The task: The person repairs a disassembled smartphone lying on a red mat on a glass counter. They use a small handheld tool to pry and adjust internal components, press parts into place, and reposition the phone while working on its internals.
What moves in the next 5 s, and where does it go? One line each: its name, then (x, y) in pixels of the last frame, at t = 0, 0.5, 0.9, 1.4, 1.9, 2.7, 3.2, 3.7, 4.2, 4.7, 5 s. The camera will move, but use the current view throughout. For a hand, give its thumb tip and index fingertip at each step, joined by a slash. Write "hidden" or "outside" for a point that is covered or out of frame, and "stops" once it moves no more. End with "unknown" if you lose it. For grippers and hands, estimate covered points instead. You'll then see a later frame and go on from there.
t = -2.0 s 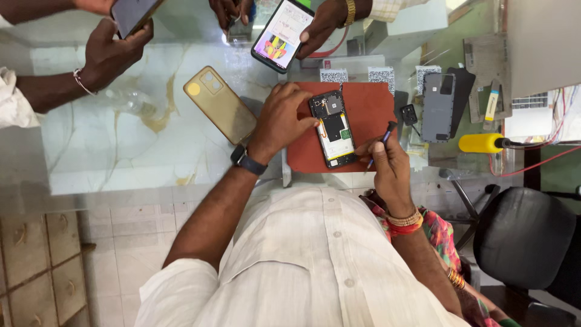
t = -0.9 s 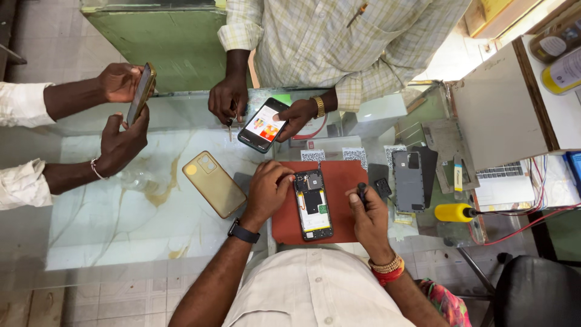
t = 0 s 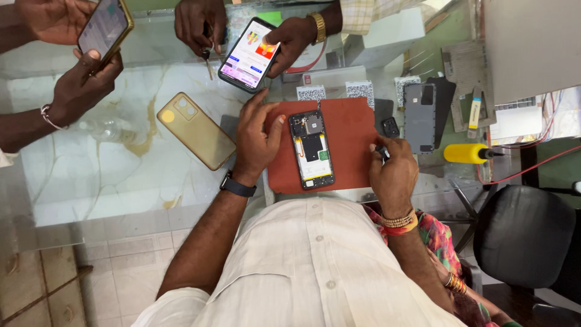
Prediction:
small blue and black screwdriver: (383, 154) (397, 144) (356, 133) (304, 130) (300, 132) (293, 131) (291, 136) hidden hidden hidden (292, 132)
left hand: (281, 117)/(276, 103) (276, 116)/(273, 99) (288, 162)/(288, 153) (283, 165)/(281, 156) (284, 166)/(281, 156) (288, 167)/(288, 148) (297, 174)/(293, 149) (297, 175)/(292, 151) (291, 171)/(281, 151) stops
right hand: (375, 149)/(380, 139) (381, 133)/(384, 127) (350, 140)/(352, 131) (303, 133)/(304, 114) (301, 135)/(301, 120) (294, 131)/(285, 120) (291, 137)/(285, 124) (300, 133)/(284, 121) (296, 136)/(284, 123) stops

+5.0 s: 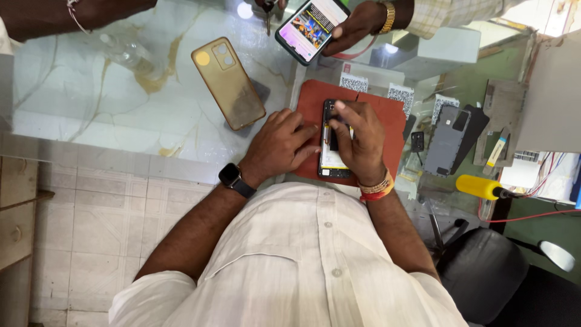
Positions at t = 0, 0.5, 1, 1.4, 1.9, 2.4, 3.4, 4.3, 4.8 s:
small blue and black screwdriver: (338, 114) (350, 113) (349, 105) (343, 104) (333, 100) (338, 96) (337, 108) (349, 97) (355, 92)
left hand: (319, 152)/(315, 129) (319, 151)/(315, 127) (318, 149)/(313, 123) (318, 149)/(311, 122) (318, 147)/(312, 123) (322, 155)/(322, 119) stops
right hand: (332, 120)/(339, 99) (345, 118)/(363, 91) (343, 109)/(360, 85) (335, 107)/(349, 87) (329, 101)/(331, 82) (328, 105)/(333, 81) (333, 107)/(339, 86) (335, 106)/(339, 79) (351, 98)/(368, 70)

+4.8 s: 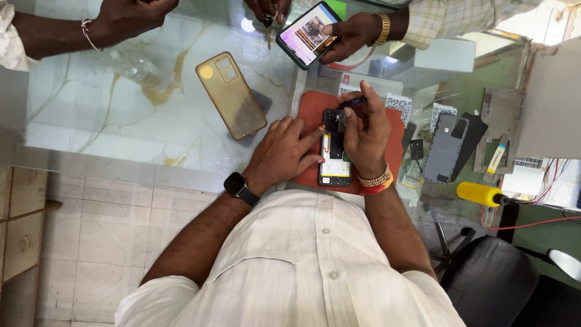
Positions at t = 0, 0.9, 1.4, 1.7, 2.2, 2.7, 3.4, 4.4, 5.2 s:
small blue and black screwdriver: (352, 102) (340, 105) (338, 107) (336, 108) (338, 106) (339, 105) (343, 105) (349, 108) (342, 106)
left hand: (321, 162)/(323, 129) (320, 165)/(319, 134) (314, 161)/(314, 153) (322, 162)/(323, 129) (323, 162)/(323, 128) (324, 161)/(324, 128) (326, 131)/(325, 127) (327, 130)/(329, 128) (326, 120)/(323, 116)
right hand: (348, 108)/(364, 81) (343, 109)/(340, 88) (342, 108)/(334, 96) (344, 105)/(341, 85) (334, 105)/(337, 82) (333, 111)/(340, 82) (332, 111)/(343, 87) stops

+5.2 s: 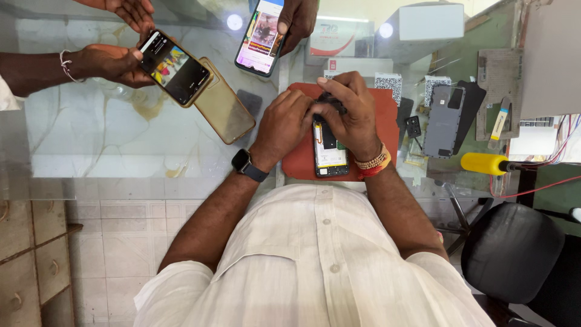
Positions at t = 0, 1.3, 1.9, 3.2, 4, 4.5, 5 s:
small blue and black screwdriver: (324, 95) (326, 93) (344, 92) (352, 98) (342, 102) (349, 98) (343, 98)
left hand: (313, 111)/(309, 108) (305, 113)/(305, 107) (315, 106)/(312, 102) (315, 98)/(311, 96) (315, 104)/(313, 105) stops
right hand: (319, 100)/(321, 78) (321, 102)/(325, 68) (343, 97)/(352, 67) (340, 103)/(354, 78) (336, 109)/(345, 85) (339, 101)/(350, 80) (338, 104)/(342, 80)

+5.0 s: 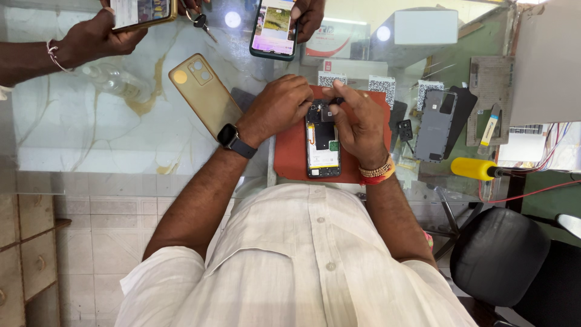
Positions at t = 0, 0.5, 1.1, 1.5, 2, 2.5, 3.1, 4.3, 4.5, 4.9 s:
left hand: (309, 105)/(306, 103) (310, 102)/(308, 103) (307, 106)/(302, 103) (310, 139)/(315, 118) (297, 126)/(294, 121) (307, 126)/(304, 122) (307, 125)/(304, 123) (291, 111)/(292, 107) (297, 121)/(297, 112) (313, 142)/(316, 125)

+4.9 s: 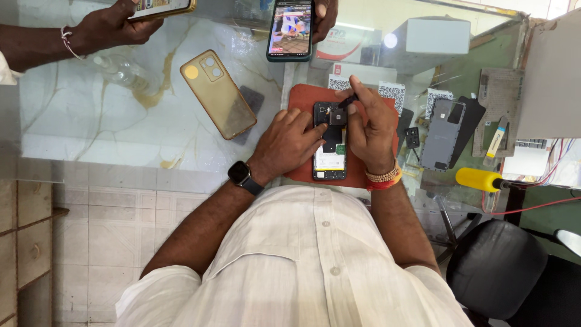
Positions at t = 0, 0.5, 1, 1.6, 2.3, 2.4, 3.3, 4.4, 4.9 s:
small blue and black screwdriver: (348, 100) (348, 101) (351, 97) (344, 101) (331, 110) (330, 109) (330, 101) (335, 100) (347, 105)
left hand: (321, 144)/(325, 127) (320, 142)/(323, 127) (306, 124)/(305, 118) (313, 132)/(314, 123) (313, 135)/(314, 128) (313, 134)/(314, 128) (312, 136)/(313, 126) stops
right hand: (349, 106)/(349, 79) (346, 104)/(355, 80) (346, 104)/(362, 77) (340, 105)/(353, 78) (325, 113)/(323, 90) (332, 106)/(325, 89) (333, 103)/(330, 80) (333, 106)/(336, 77) (342, 111)/(358, 82)

